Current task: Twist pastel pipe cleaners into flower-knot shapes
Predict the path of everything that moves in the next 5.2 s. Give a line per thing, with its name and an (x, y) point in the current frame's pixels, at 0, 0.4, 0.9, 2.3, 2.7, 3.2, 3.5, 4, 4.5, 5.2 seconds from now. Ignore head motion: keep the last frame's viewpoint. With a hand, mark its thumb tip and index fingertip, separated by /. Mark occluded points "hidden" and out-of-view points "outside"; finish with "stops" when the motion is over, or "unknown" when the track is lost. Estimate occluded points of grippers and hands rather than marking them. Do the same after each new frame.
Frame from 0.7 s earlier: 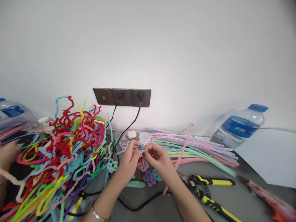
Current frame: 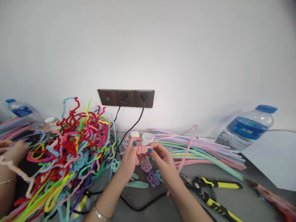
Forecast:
looped pink pipe cleaner flower: (142, 150) (148, 144) (147, 145) (151, 149) (150, 148) (151, 149) (150, 150) stops
left hand: (137, 141)/(142, 143) (141, 142)/(140, 144) (134, 136)/(139, 139) (147, 148)/(144, 142) (149, 149)/(144, 146) (150, 150)/(150, 150) (149, 150)/(149, 152) (149, 151)/(149, 153) (149, 150)/(148, 153) (146, 149)/(148, 151)
right hand: (148, 148)/(149, 152) (156, 144)/(157, 147) (155, 146)/(157, 150) (156, 145)/(156, 147) (156, 147)/(157, 148) (157, 147)/(158, 149) (156, 147)/(156, 150) (154, 148)/(154, 151) (155, 148)/(154, 151) (148, 151)/(146, 146)

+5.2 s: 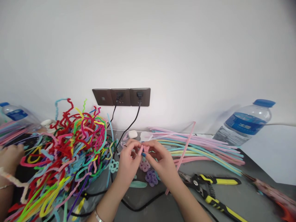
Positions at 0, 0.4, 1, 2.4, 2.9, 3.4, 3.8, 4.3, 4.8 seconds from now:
right hand: (144, 151)/(142, 146) (149, 147)/(149, 145) (154, 145)/(155, 143) (149, 150)/(146, 144) (149, 149)/(146, 149) (150, 149)/(147, 149) (149, 148)/(146, 143) (150, 147)/(146, 144) (148, 148)/(145, 146)

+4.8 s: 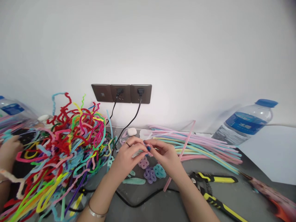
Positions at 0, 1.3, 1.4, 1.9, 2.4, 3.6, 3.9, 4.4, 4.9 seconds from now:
left hand: (145, 151)/(147, 152) (140, 146)/(144, 149) (140, 146)/(144, 149) (141, 147)/(144, 150) (143, 150)/(139, 151) (147, 151)/(148, 146) (150, 157)/(148, 150) (146, 152)/(142, 148) (145, 144)/(144, 144)
right hand: (148, 146)/(144, 143) (150, 144)/(147, 138) (150, 144)/(149, 140) (151, 142)/(149, 145) (150, 149)/(149, 150) (151, 150)/(149, 153) (150, 151)/(150, 155) (151, 150)/(150, 154) (157, 144)/(154, 146)

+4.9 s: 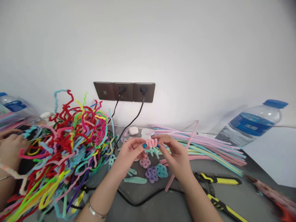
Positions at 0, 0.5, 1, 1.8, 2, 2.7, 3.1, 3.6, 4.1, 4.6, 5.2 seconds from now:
looped pink pipe cleaner flower: (151, 143) (148, 145) (147, 142) (153, 151) (156, 153) (153, 151) (152, 150) (153, 147) (156, 152) (159, 158) (156, 148)
left hand: (148, 143)/(146, 143) (151, 146)/(146, 154) (148, 145)/(149, 150) (154, 152)/(155, 162) (153, 157)/(154, 165) (152, 153)/(150, 164) (150, 156)/(149, 158) (145, 150)/(149, 153) (149, 155)/(148, 163) (155, 161)/(148, 172) (158, 151)/(156, 163)
right hand: (159, 144)/(157, 145) (155, 148)/(156, 154) (153, 149)/(154, 157) (154, 150)/(152, 151) (155, 150)/(154, 152) (154, 147)/(154, 148) (152, 146)/(153, 148) (156, 145)/(153, 142) (157, 149)/(156, 150) (159, 150)/(158, 154) (162, 139)/(155, 140)

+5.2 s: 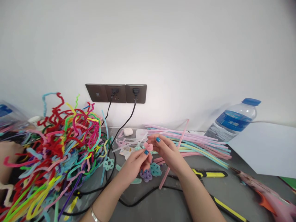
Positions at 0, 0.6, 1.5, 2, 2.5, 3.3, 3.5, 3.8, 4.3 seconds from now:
left hand: (151, 150)/(149, 162) (149, 153)/(149, 164) (144, 146)/(145, 150) (146, 152)/(145, 147) (145, 152)/(141, 149) (143, 146)/(141, 145) (144, 151)/(144, 148) (145, 154)/(145, 153) (144, 152)/(142, 147)
right hand: (154, 139)/(148, 139) (147, 144)/(146, 144) (147, 148)/(143, 146) (149, 147)/(147, 145) (149, 149)/(146, 147) (148, 147)/(147, 145) (148, 147)/(147, 145) (148, 148)/(147, 147) (146, 149)/(145, 149)

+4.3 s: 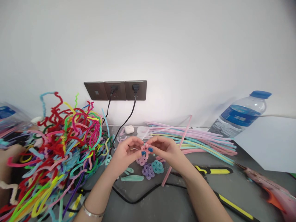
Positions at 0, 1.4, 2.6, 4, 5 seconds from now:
left hand: (146, 150)/(144, 145) (149, 148)/(145, 146) (147, 146)/(145, 148) (145, 143)/(140, 141) (149, 150)/(147, 149)
right hand: (147, 147)/(146, 147) (149, 143)/(150, 145) (148, 142)/(150, 139) (146, 143)/(148, 147) (149, 148)/(149, 150)

